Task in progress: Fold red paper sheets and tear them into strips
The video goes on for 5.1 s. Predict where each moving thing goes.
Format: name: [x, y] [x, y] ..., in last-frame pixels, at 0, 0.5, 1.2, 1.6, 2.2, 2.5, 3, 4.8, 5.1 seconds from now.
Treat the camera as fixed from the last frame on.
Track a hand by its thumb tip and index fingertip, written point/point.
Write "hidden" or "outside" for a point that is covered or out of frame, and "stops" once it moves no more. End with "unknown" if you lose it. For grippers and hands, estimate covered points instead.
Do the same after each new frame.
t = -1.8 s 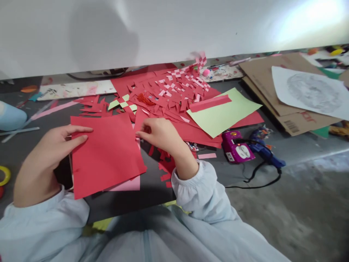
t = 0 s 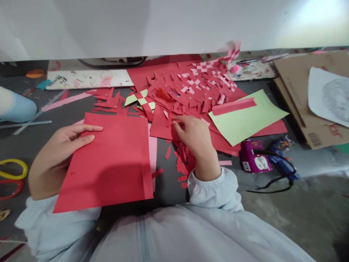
red paper sheet with folded edge: [109, 160] [103, 157] [98, 156] [99, 156] [99, 157] [99, 157] [100, 155] hidden [93, 128]
large red paper sheet: [188, 127] [188, 127] [193, 129] [184, 102] [206, 88] [199, 87] [185, 104] [192, 158] [192, 158]
left hand: [101, 136]/[102, 130] [92, 136]/[94, 128] [84, 138]/[85, 128] [87, 137]/[89, 128] [88, 137]/[90, 127] stops
right hand: [175, 122]/[173, 120] [160, 137]/[164, 129] [171, 134]/[169, 119] [193, 117]/[190, 106] [217, 107]/[218, 96] [213, 105]/[215, 95] [195, 114]/[190, 104] [208, 191]/[207, 195] [182, 189]/[176, 190]

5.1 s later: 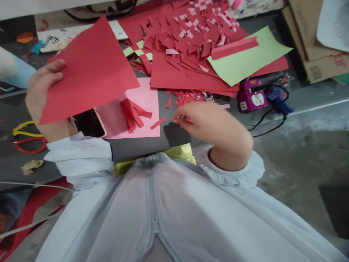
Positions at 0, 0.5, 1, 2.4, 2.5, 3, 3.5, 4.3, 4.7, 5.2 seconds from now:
red paper sheet with folded edge: [92, 74] [91, 75] [104, 92] [146, 108] [141, 109] [135, 109] [135, 107] [136, 113] stops
long pink paper strip: [62, 66] [62, 66] [62, 66] [62, 66] [62, 66] [62, 66] [62, 66] [62, 66] [62, 66] [69, 68]
left hand: [68, 81]/[63, 63] [65, 80]/[62, 65] [79, 84]/[81, 73] [104, 98]/[110, 100] [112, 107]/[117, 106] [130, 138]/[129, 135] [126, 137]/[130, 137] [103, 110]/[102, 110] [76, 86]/[71, 85] [72, 79]/[72, 70]
right hand: [180, 120]/[175, 125] [139, 134]/[136, 138] [147, 108]/[144, 106] [167, 107]/[162, 109] [156, 117]/[151, 120] [137, 132]/[139, 133] [137, 130]/[138, 131] [135, 136]/[139, 131] [126, 118]/[131, 120] [128, 116]/[133, 119]

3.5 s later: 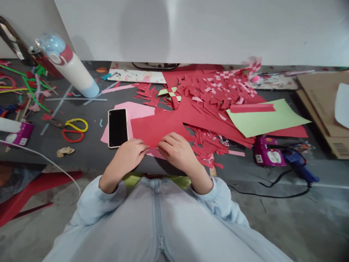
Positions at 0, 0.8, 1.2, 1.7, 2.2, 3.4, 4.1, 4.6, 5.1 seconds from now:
left hand: [147, 150]/[149, 151] [139, 124]/[136, 124] [123, 102]/[120, 101] [122, 97]/[123, 91] [119, 101]/[122, 99] [135, 99]/[137, 93] [134, 96]/[135, 94] [136, 95]/[134, 96] [134, 96]/[133, 99]
right hand: [159, 147]/[158, 148] [155, 151]/[158, 149] [152, 134]/[154, 138] [153, 133]/[155, 137] stops

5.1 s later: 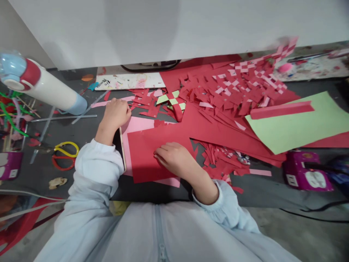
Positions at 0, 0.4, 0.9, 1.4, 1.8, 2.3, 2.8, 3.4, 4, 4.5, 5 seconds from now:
red paper sheet with folded edge: [160, 151] [160, 151] [160, 151] [160, 151] [161, 149] [161, 147] [163, 147] [164, 147] stops
short red paper strip: [133, 108] [129, 117] stops
left hand: [128, 109]/[127, 112] [121, 121]/[121, 122] [127, 131]/[127, 132] [141, 162]/[142, 161] [153, 183]/[150, 163] [152, 181]/[149, 173] [151, 184]/[148, 170] [148, 183]/[149, 175] [155, 199]/[156, 181] [157, 195]/[153, 176] [153, 194]/[149, 176]
right hand: [156, 154]/[159, 157] [157, 155]/[159, 158] [156, 156]/[159, 158] [159, 163]/[161, 161] [173, 180]/[172, 166] [176, 180]/[175, 171] [164, 181]/[164, 175] [159, 180]/[159, 177] [156, 174]/[161, 174] [156, 170]/[163, 170] [155, 169]/[162, 169]

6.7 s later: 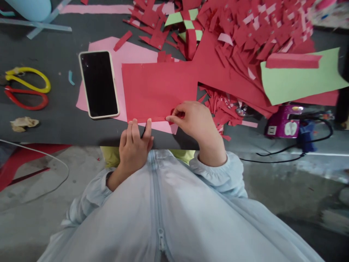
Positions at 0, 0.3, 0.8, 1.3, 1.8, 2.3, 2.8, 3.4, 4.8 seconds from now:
left hand: [153, 139]/[150, 121] [160, 143]/[156, 121] [162, 141]/[163, 122] [152, 139]/[141, 120] [154, 140]/[152, 122] [154, 139]/[149, 121] [155, 139]/[146, 121] [154, 139]/[152, 121] [160, 137]/[159, 119]
right hand: [168, 116]/[172, 120] [169, 115]/[172, 120] [168, 116]/[172, 122] [168, 117]/[172, 121] [170, 117]/[175, 122] [174, 117]/[180, 121] [170, 116]/[177, 122] [170, 115]/[176, 121] [185, 114]/[185, 118]

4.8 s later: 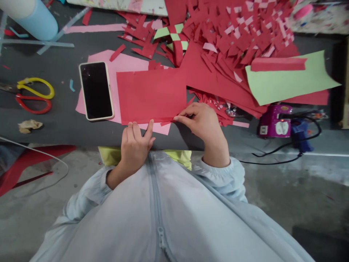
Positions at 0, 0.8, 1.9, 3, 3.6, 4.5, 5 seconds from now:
left hand: [153, 138]/[152, 121] [154, 137]/[151, 121] [166, 138]/[165, 119] [175, 139]/[179, 118] [166, 136]/[166, 119] [136, 137]/[133, 123] [133, 138]/[134, 124]
right hand: [175, 116]/[177, 120] [174, 117]/[175, 121] [180, 116]/[185, 118] [189, 132]/[184, 117] [189, 132]/[184, 119] [186, 133]/[183, 119] [148, 135]/[138, 121]

